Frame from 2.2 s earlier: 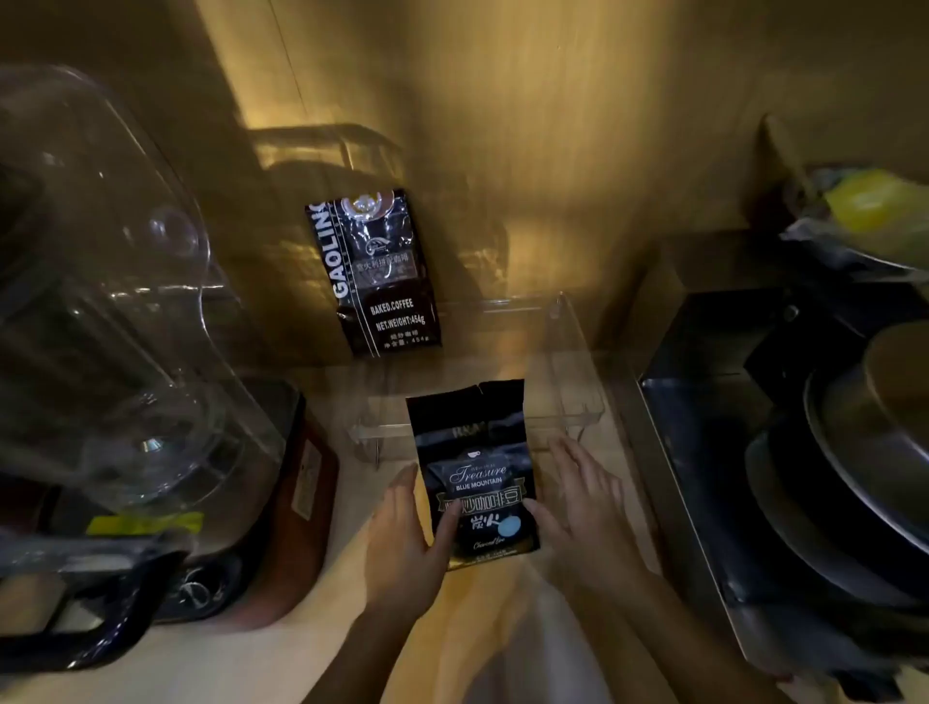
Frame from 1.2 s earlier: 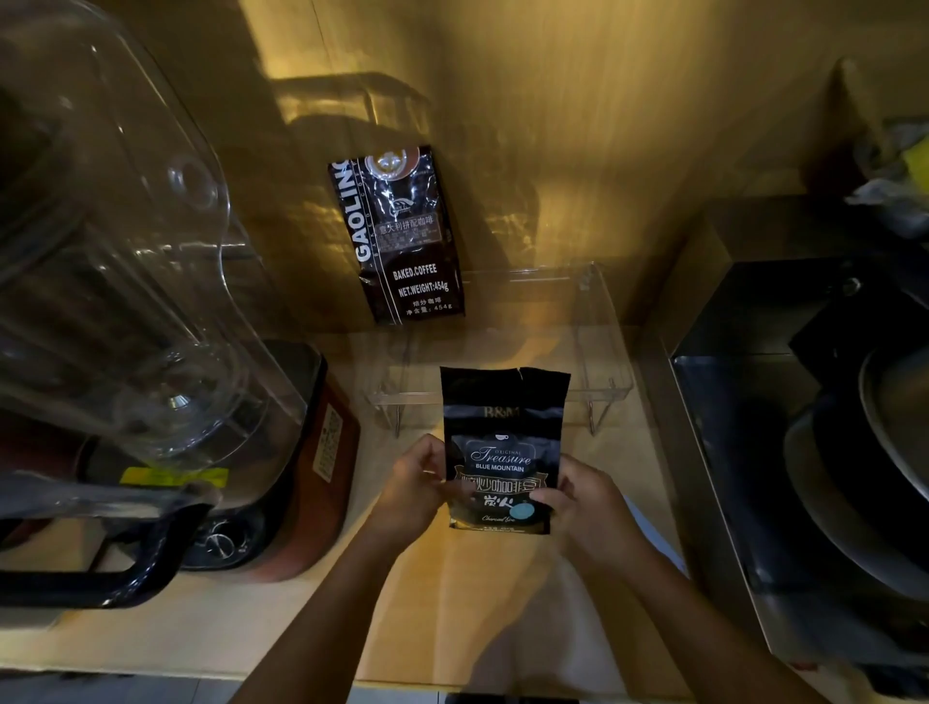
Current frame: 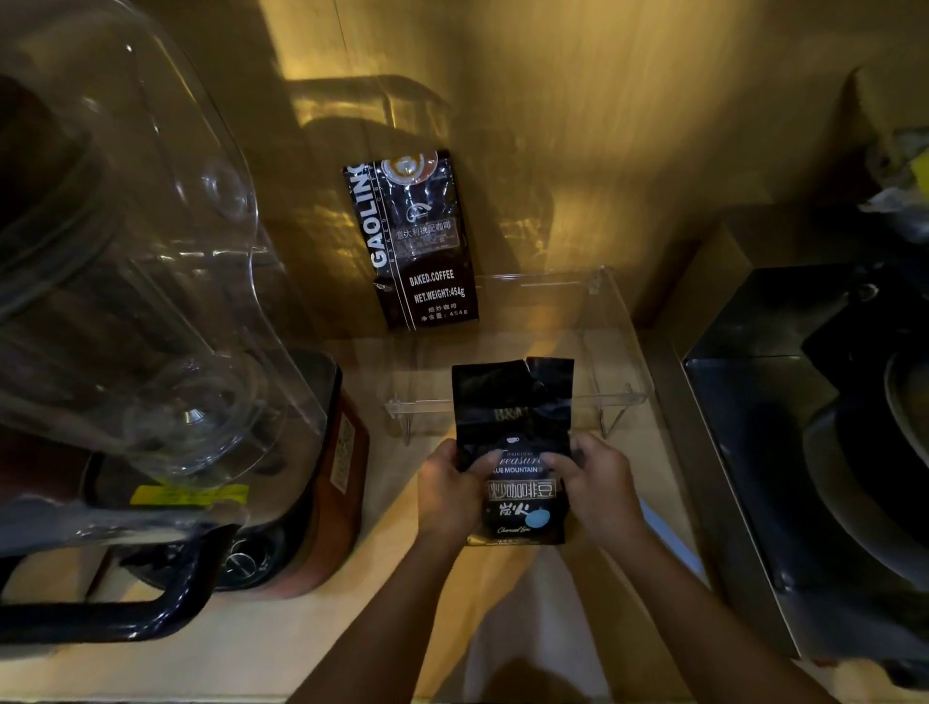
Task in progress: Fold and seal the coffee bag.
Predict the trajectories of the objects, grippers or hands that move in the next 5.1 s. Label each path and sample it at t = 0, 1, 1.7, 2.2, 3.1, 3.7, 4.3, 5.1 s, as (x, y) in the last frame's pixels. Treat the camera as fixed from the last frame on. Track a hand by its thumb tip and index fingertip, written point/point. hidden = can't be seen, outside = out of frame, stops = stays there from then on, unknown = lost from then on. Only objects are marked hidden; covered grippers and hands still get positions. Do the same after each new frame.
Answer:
black Treasure Blue Mountain coffee bag: (514, 456) (521, 487) (522, 497) (524, 499) (533, 505) (537, 509) (528, 527) (524, 525)
left hand: (496, 453)/(488, 449) (514, 492)/(496, 452) (506, 483)/(516, 479) (481, 481)/(483, 499) (508, 477)/(502, 438) (529, 502)/(531, 495) (515, 505)/(521, 501) (508, 491)/(510, 483)
right hand: (544, 454)/(559, 466) (527, 483)/(533, 459) (532, 478)/(525, 467) (551, 479)/(538, 475) (561, 468)/(556, 489) (566, 464)/(575, 462) (538, 492)/(533, 502) (541, 492)/(537, 488)

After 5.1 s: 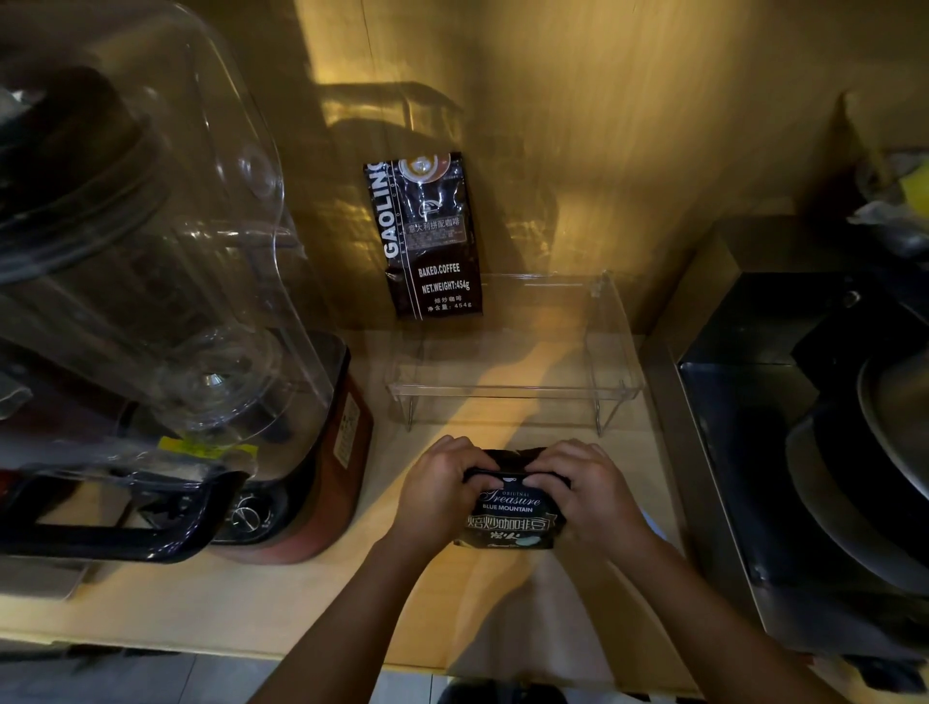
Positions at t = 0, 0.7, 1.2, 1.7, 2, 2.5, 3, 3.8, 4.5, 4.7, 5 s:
left hand: (497, 471)/(499, 464) (494, 466)/(494, 449) (493, 468)/(492, 464) (478, 460)/(481, 452) (480, 462)/(476, 461) (495, 453)/(501, 452) (494, 446)/(492, 449) (471, 441)/(476, 448) (467, 450)/(474, 460) (467, 449)/(476, 458) (473, 442)/(465, 451)
right hand: (529, 474)/(525, 470) (540, 474)/(537, 468) (536, 470)/(539, 465) (543, 467)/(548, 472) (544, 468)/(544, 471) (527, 460)/(523, 451) (536, 458)/(542, 457) (535, 448)/(536, 443) (532, 453)/(536, 457) (544, 450)/(556, 456) (544, 456)/(569, 463)

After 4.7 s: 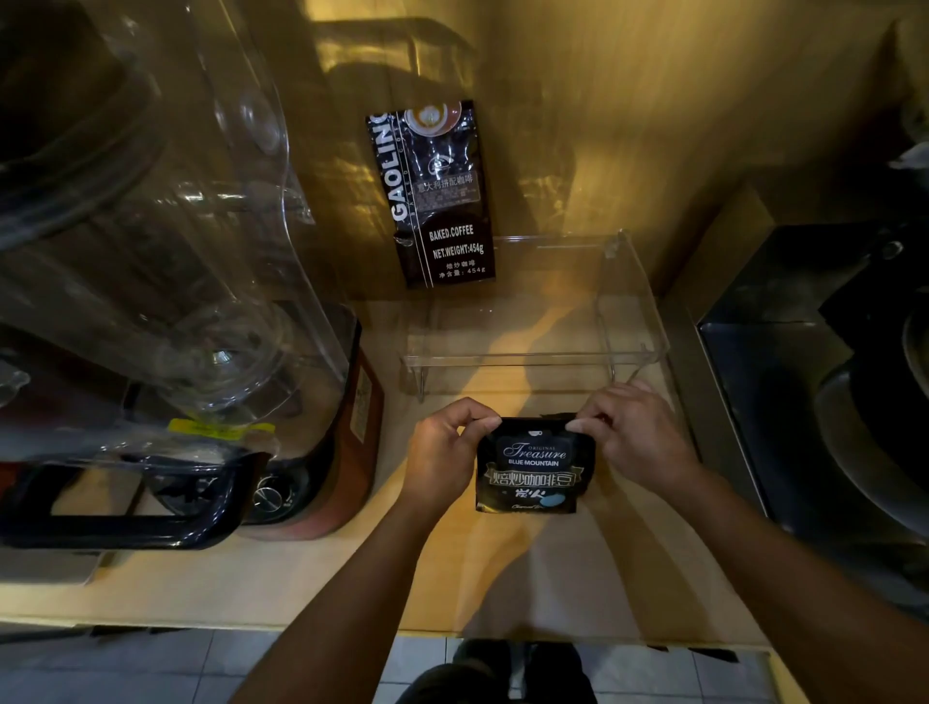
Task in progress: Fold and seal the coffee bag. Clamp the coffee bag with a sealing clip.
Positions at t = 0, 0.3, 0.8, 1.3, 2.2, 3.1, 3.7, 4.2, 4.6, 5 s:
black Treasure Blue Mountain coffee bag: (533, 464) (531, 467) (531, 464) (549, 475) stops
light blue sealing clip: hidden hidden hidden hidden (630, 442) (614, 433) (608, 441) (609, 449) (615, 455) (633, 449)
left hand: (489, 420)/(501, 429) (495, 413)/(487, 422) (505, 419)/(479, 404) (567, 426)/(576, 417) (564, 413)/(570, 415) (587, 411)/(582, 412) (572, 409)/(568, 416) (571, 416)/(570, 420) (568, 422)/(570, 424) (576, 411)/(572, 419)
right hand: (569, 418)/(581, 424) (569, 424)/(595, 431) (571, 429)/(594, 436) (588, 425)/(590, 425) (624, 460)/(630, 450) (596, 441)/(604, 423) (618, 455)/(615, 442) (606, 470)/(627, 460) (630, 491)/(639, 472) (635, 482)/(646, 470)

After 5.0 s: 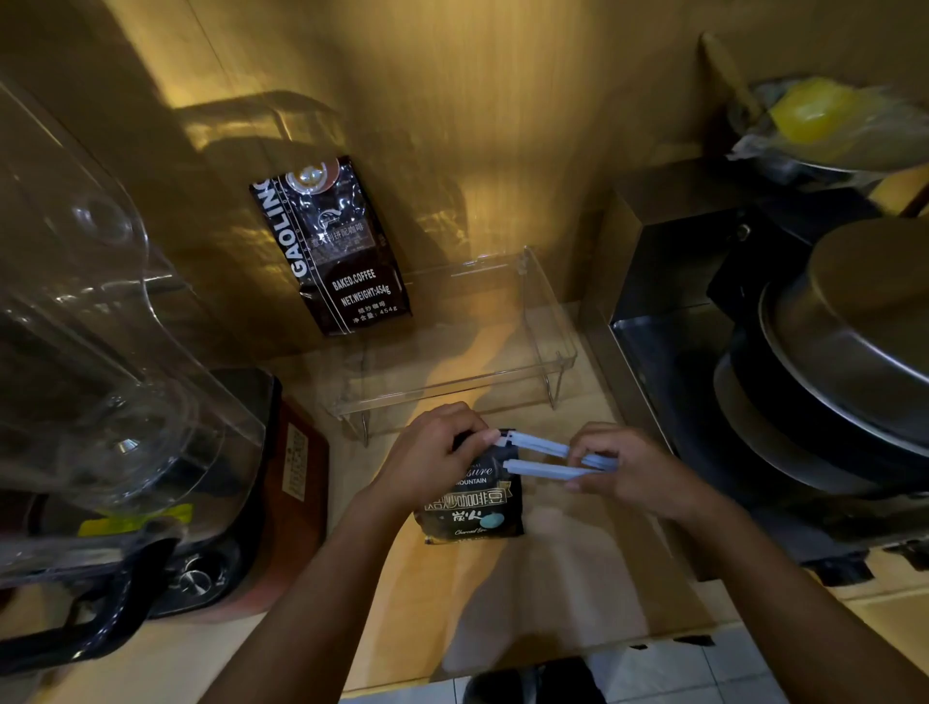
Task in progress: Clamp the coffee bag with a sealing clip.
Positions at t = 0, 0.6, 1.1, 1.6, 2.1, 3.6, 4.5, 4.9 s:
light blue sealing clip: (556, 457) (563, 439) (552, 439) (529, 441) (522, 436) (500, 445) (483, 442) (480, 444)
left hand: (495, 431)/(494, 439) (491, 435)/(499, 435) (491, 432)/(499, 435) (491, 431)/(500, 433) (484, 426)/(494, 428) (494, 425)/(497, 430) (479, 429)/(479, 430) (473, 434)/(474, 439)
right hand: (564, 489)/(570, 475) (571, 458)/(569, 451) (560, 453)/(543, 417) (535, 455)/(528, 432) (526, 445)/(536, 429) (518, 450)/(510, 434) (494, 451)/(494, 437) (492, 456)/(493, 439)

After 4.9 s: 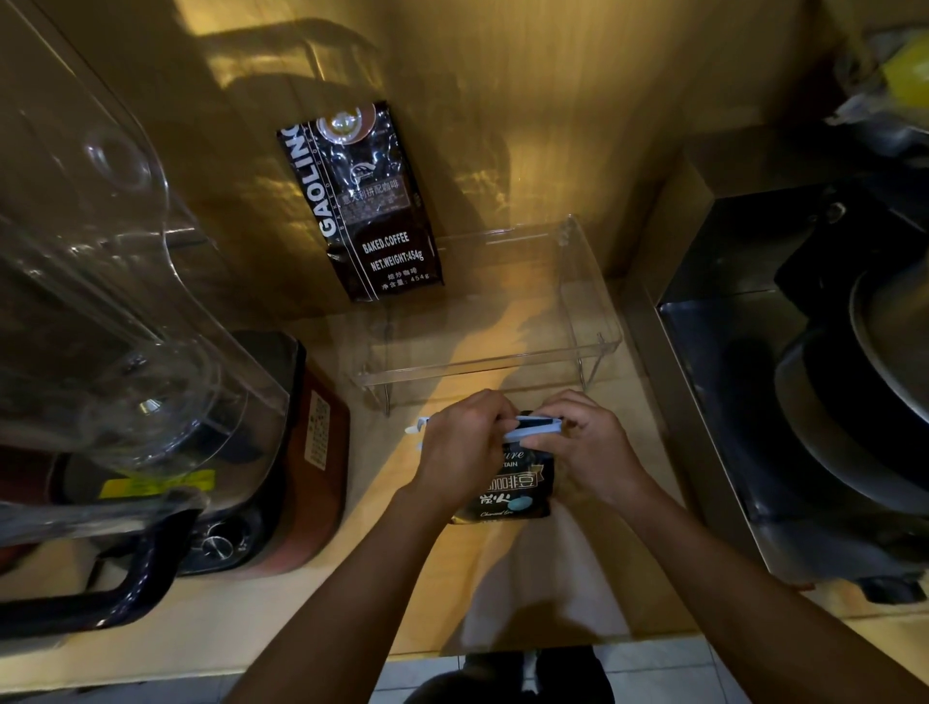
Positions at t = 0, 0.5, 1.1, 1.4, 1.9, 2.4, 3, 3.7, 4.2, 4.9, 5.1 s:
black Treasure Blue Mountain coffee bag: (515, 476) (514, 478) (507, 474) (509, 476) (510, 476) (508, 477) (500, 480) (497, 483) (492, 477) stops
light blue sealing clip: (512, 428) (512, 432) (501, 429) (500, 428) (501, 429) (501, 431) (493, 438) (491, 447) (486, 442) (475, 445) (473, 441)
left hand: (506, 417)/(506, 422) (504, 419)/(510, 422) (508, 429)/(505, 407) (514, 430)/(510, 412) (505, 430)/(504, 416) (500, 432)/(503, 415) (487, 443)/(489, 422) (488, 451)/(488, 426) (468, 448)/(463, 425) (450, 461)/(443, 445) (448, 458)/(441, 441)
right hand: (523, 441)/(527, 423) (523, 442)/(525, 427) (526, 436)/(529, 423) (525, 438)/(529, 426) (526, 433)/(531, 426) (518, 434)/(525, 425) (522, 436)/(523, 429) (507, 447)/(512, 438) (505, 442)/(507, 423) (494, 445)/(501, 428) (491, 447)/(498, 426)

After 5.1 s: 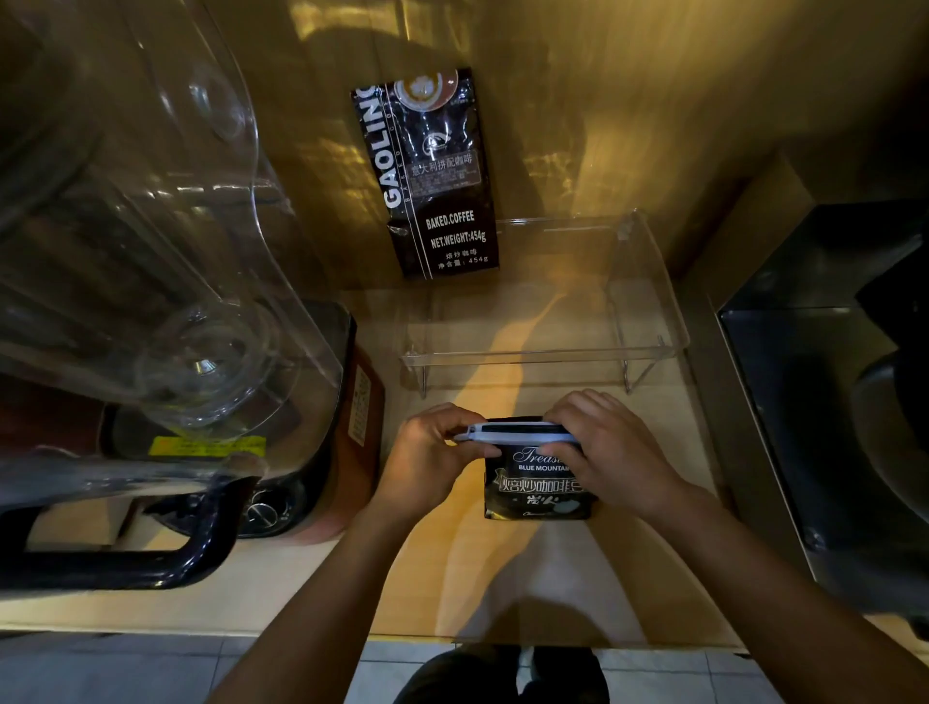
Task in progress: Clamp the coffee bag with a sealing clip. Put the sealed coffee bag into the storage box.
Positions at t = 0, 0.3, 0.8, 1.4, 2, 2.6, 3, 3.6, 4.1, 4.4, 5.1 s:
black Treasure Blue Mountain coffee bag: (536, 475) (534, 475) (528, 480) (523, 480) (540, 476) (550, 482) (561, 468) (620, 240) (594, 197) (581, 196) (579, 187)
light blue sealing clip: (523, 434) (524, 433) (517, 435) (525, 436) (535, 436) (549, 446) (561, 418) (631, 152) (591, 142) (577, 141) (575, 128)
left hand: (495, 448)/(490, 430) (495, 446)/(489, 431) (494, 444)/(490, 431) (494, 443)/(492, 432) (510, 461)/(500, 426) (529, 525)/(514, 437) (536, 502)/(518, 433) (574, 284)/(566, 205) (574, 222)/(547, 166) (589, 199)/(542, 168) (574, 196)/(539, 174)
right hand: (541, 442)/(548, 421) (539, 441)/(546, 417) (514, 440)/(522, 422) (522, 449)/(532, 436) (544, 460)/(551, 416) (564, 534)/(574, 447) (571, 521)/(592, 425) (637, 300)/(661, 190) (601, 244)/(620, 167) (590, 237)/(606, 175) (587, 219)/(601, 196)

